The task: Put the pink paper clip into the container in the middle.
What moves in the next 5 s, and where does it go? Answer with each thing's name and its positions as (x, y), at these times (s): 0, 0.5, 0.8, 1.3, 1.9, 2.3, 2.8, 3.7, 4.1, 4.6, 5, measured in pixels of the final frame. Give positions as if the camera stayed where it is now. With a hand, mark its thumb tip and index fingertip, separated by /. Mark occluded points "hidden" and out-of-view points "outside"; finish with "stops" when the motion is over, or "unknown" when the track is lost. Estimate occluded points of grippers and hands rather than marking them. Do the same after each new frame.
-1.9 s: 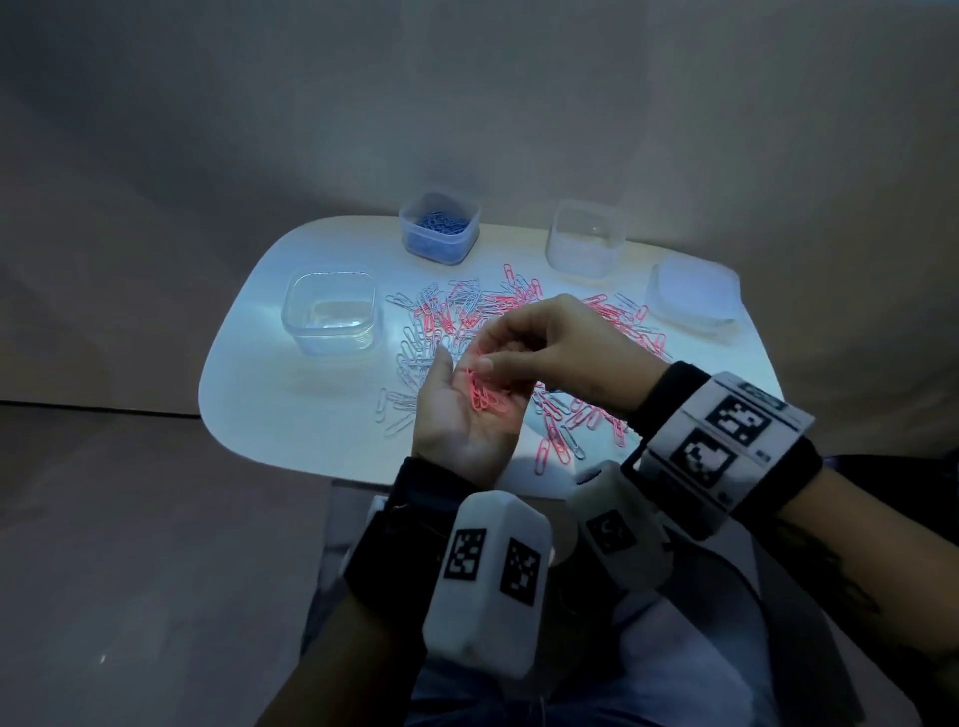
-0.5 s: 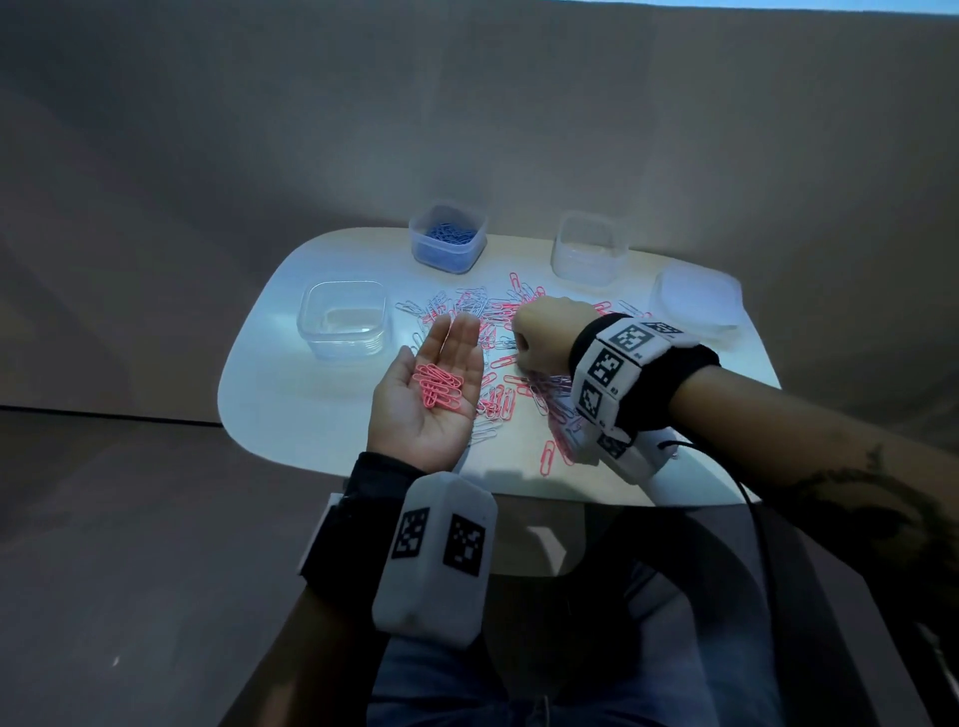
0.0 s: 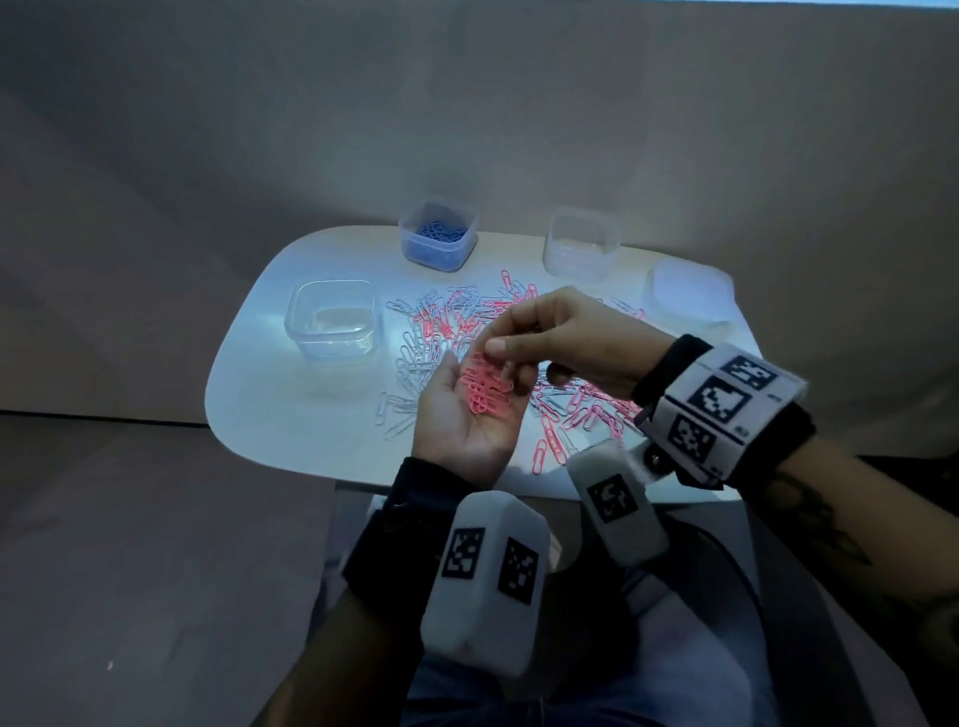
bunch of pink paper clips: (484, 387) (456, 382) (492, 392) (530, 398) (539, 387) (536, 388) (541, 369) (477, 410) (466, 383) (482, 381) (494, 374)
left hand: (456, 344)/(511, 324) (443, 331)/(464, 330) (478, 325)/(497, 350) (550, 351)/(558, 314) (525, 322)/(567, 318) (511, 334)/(560, 323) (521, 319)/(566, 311) (458, 359)/(488, 342) (452, 344)/(470, 320) (482, 340)/(494, 326) (489, 330)/(503, 319)
right hand: (487, 351)/(475, 357) (665, 352)/(658, 340) (632, 410)/(636, 339) (642, 385)/(630, 344) (633, 351)/(636, 350) (619, 319)/(632, 321) (543, 321)/(543, 325) (551, 335)/(566, 333) (604, 345)/(598, 316) (597, 355)/(594, 296) (603, 353)/(604, 319)

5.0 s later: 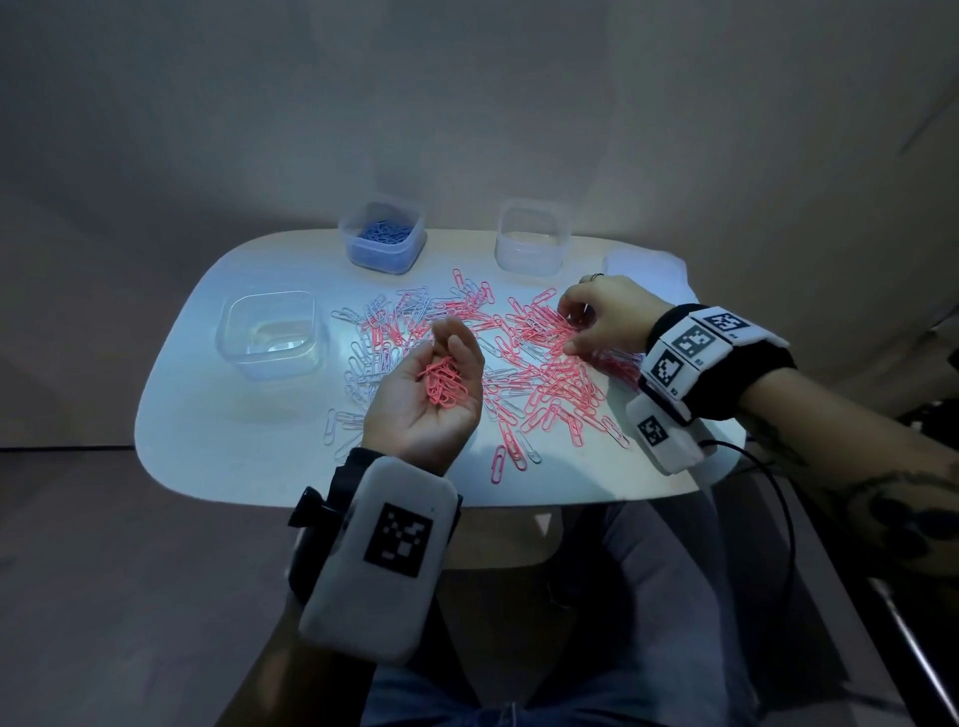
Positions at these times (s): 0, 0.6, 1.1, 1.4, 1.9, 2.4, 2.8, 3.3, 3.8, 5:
bunch of pink paper clips: (444, 382) (473, 373) (474, 376) (473, 381) (492, 356) (437, 357) (231, 322) (273, 331) (254, 326) (254, 326)
left hand: (436, 336)/(448, 324) (454, 334)/(489, 311) (460, 332)/(499, 310) (456, 339)/(494, 314) (469, 313)/(516, 302) (415, 313)/(461, 281) (259, 265)/(242, 309) (306, 255)/(297, 292) (311, 320)/(305, 319) (417, 323)/(431, 307)
right hand: (560, 349)/(560, 313) (573, 320)/(567, 315) (559, 332)/(563, 320) (563, 320)/(572, 320) (485, 323)/(485, 320) (488, 251)/(491, 260) (375, 292)/(377, 304) (389, 315)/(381, 315) (472, 295)/(468, 299) (475, 323)/(474, 310)

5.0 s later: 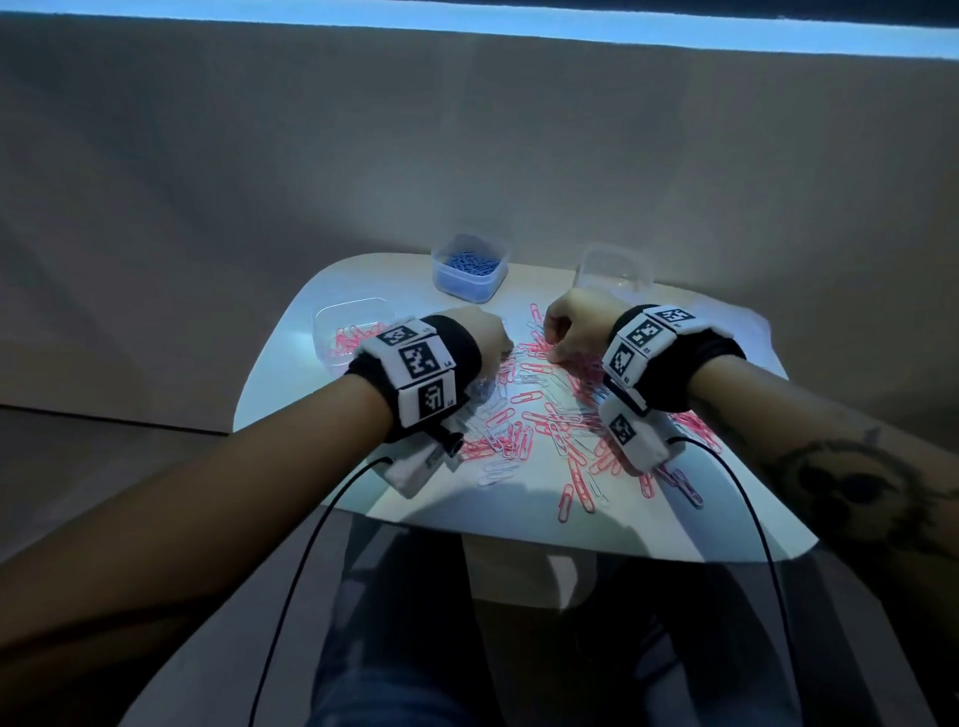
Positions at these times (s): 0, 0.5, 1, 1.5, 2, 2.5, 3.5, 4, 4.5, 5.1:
bunch of pink paper clips: hidden hidden hidden (532, 311) (518, 328) (460, 353) (433, 344) (435, 339) (449, 345) (566, 375)
left hand: (496, 353)/(508, 338) (514, 353)/(514, 342) (502, 323)/(506, 332) (502, 265)/(554, 285) (513, 301)/(537, 284) (457, 324)/(465, 296) (426, 305)/(447, 278) (429, 305)/(449, 278) (414, 305)/(465, 286) (558, 335)/(583, 336)
right hand: (549, 359)/(549, 346) (536, 356)/(536, 333) (537, 348)/(536, 342) (535, 326)/(538, 323) (532, 322)/(507, 310) (517, 333)/(513, 330) (533, 343)/(538, 324) (528, 315)/(532, 316) (532, 289)/(533, 294) (677, 322)/(677, 315)

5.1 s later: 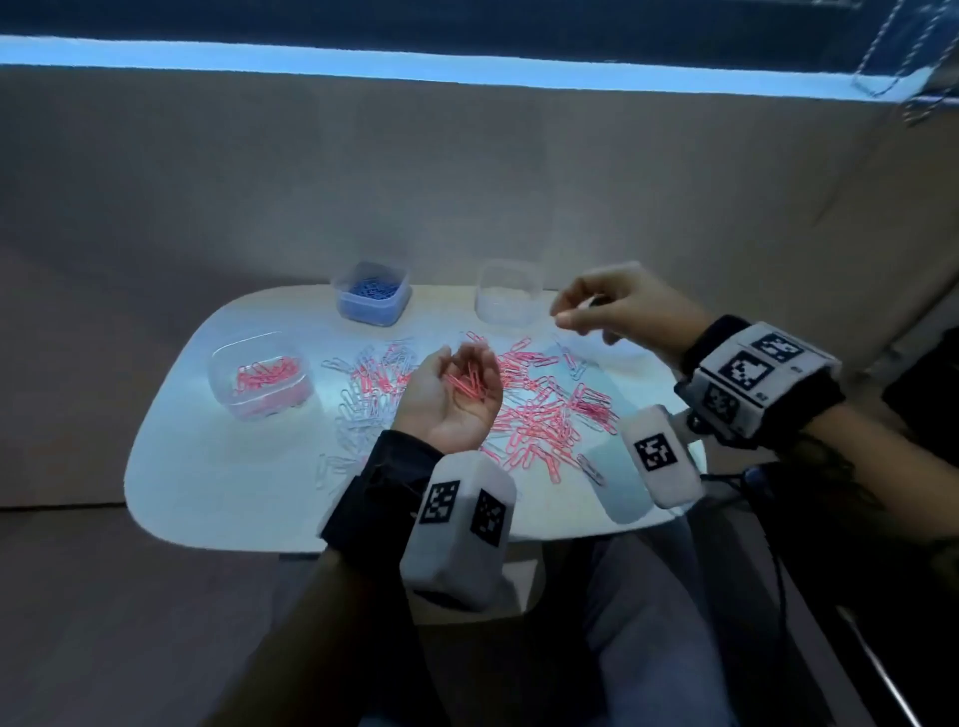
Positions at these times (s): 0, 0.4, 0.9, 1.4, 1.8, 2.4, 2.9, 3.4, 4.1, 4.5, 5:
bunch of pink paper clips: (466, 382) (470, 388) (469, 396) (465, 388) (487, 399) (518, 388) (499, 390) (494, 398) (512, 400) (487, 376) (440, 381)
left hand: (456, 347)/(474, 345) (464, 350)/(477, 352) (457, 354)/(485, 354) (444, 351)/(490, 333) (461, 358)/(512, 341) (495, 340)/(538, 338) (499, 365)/(509, 353) (494, 369)/(501, 359) (496, 361)/(534, 357) (461, 341)/(509, 334) (396, 341)/(450, 343)
right hand: (555, 323)/(553, 317) (558, 438)/(530, 395) (547, 415)/(550, 399) (537, 403)/(541, 394) (557, 380)/(552, 381) (525, 373)/(530, 362) (599, 429)/(600, 383) (585, 411)/(583, 393) (561, 364)/(569, 357) (503, 353)/(502, 350) (535, 385)/(539, 357)

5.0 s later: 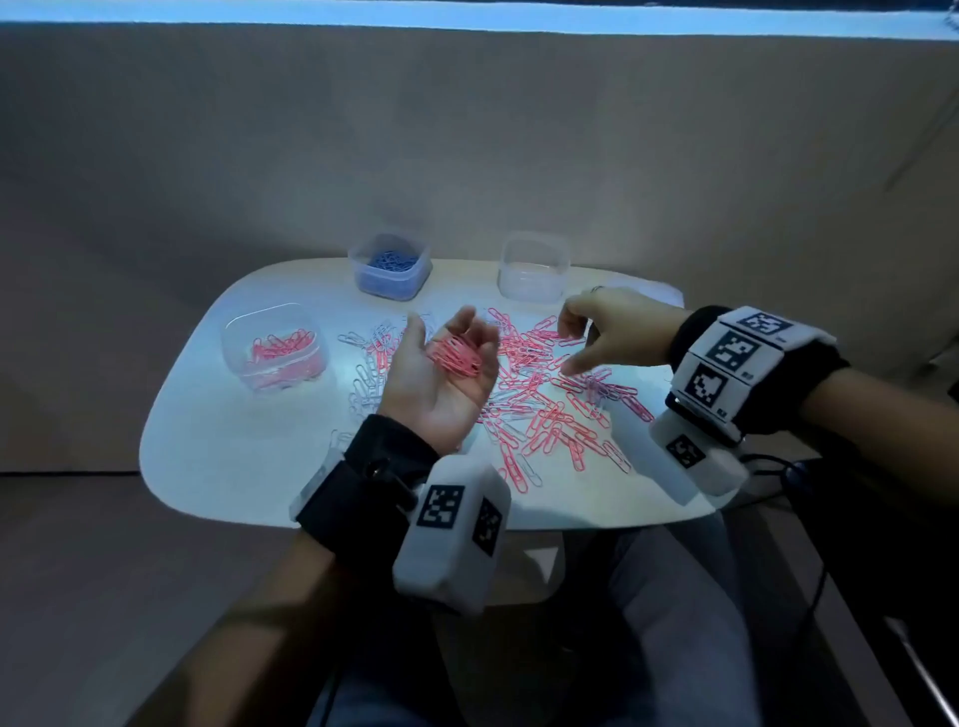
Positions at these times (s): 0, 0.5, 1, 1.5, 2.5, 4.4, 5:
bunch of pink paper clips: (456, 357) (491, 333) (475, 341) (485, 352) (382, 391) hidden hidden
left hand: (411, 313)/(466, 315) (425, 297)/(512, 289) (400, 310)/(498, 296) (424, 324)/(505, 297) (354, 362)/(370, 334) (330, 350)/(319, 381) (469, 438)/(433, 421)
right hand: (558, 365)/(563, 335) (511, 311)/(504, 300) (487, 325)/(501, 327) (506, 312)/(497, 318) (411, 333)/(422, 327) (437, 287)/(440, 293) (562, 327)/(545, 322)

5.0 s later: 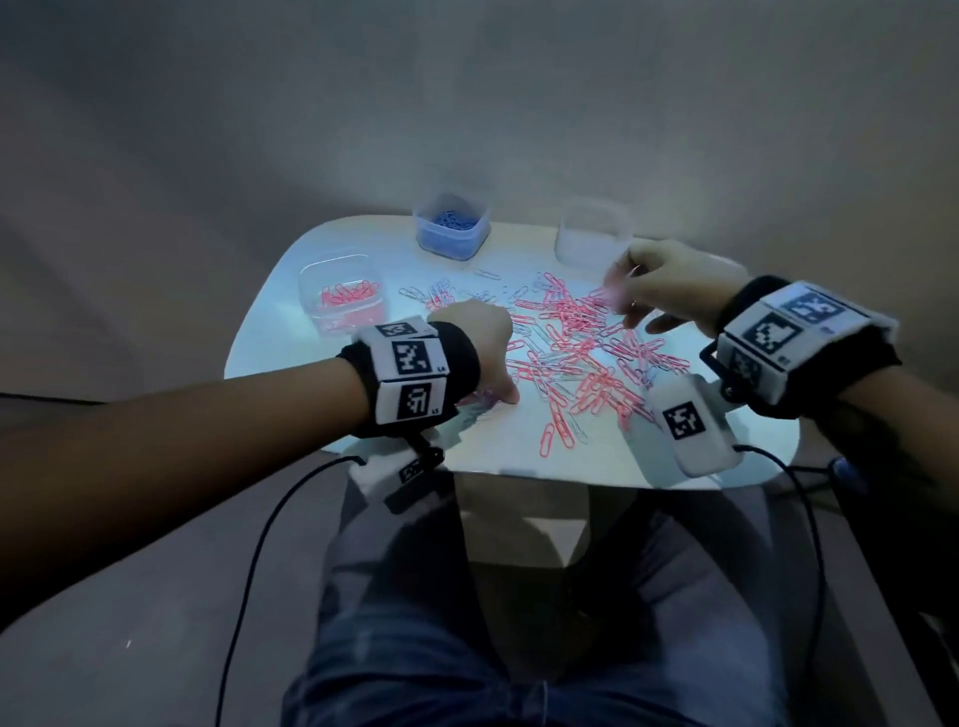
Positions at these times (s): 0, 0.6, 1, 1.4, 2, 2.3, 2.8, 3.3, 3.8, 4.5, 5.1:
few pale pink paper clips: hidden (532, 336) (552, 330) (583, 356) (567, 362) (571, 363) (578, 361) (601, 368) (653, 365) (717, 372) (711, 378)
left hand: (521, 393)/(489, 373) (529, 345)/(519, 344) (560, 326)/(544, 326) (590, 337)/(577, 349) (558, 343)/(546, 348) (571, 310)/(554, 341) (565, 348)/(560, 352) (595, 383)/(586, 382) (486, 342)/(468, 334) (567, 332)/(588, 303) (537, 285)/(531, 273)
right hand: (622, 292)/(606, 285) (624, 344)/(621, 320) (576, 346)/(575, 339) (601, 311)/(562, 329) (594, 317)/(534, 324) (610, 304)/(533, 304) (625, 309)/(534, 300) (646, 321)/(566, 306) (714, 331)/(656, 310) (780, 342)/(729, 317) (774, 347)/(720, 324)

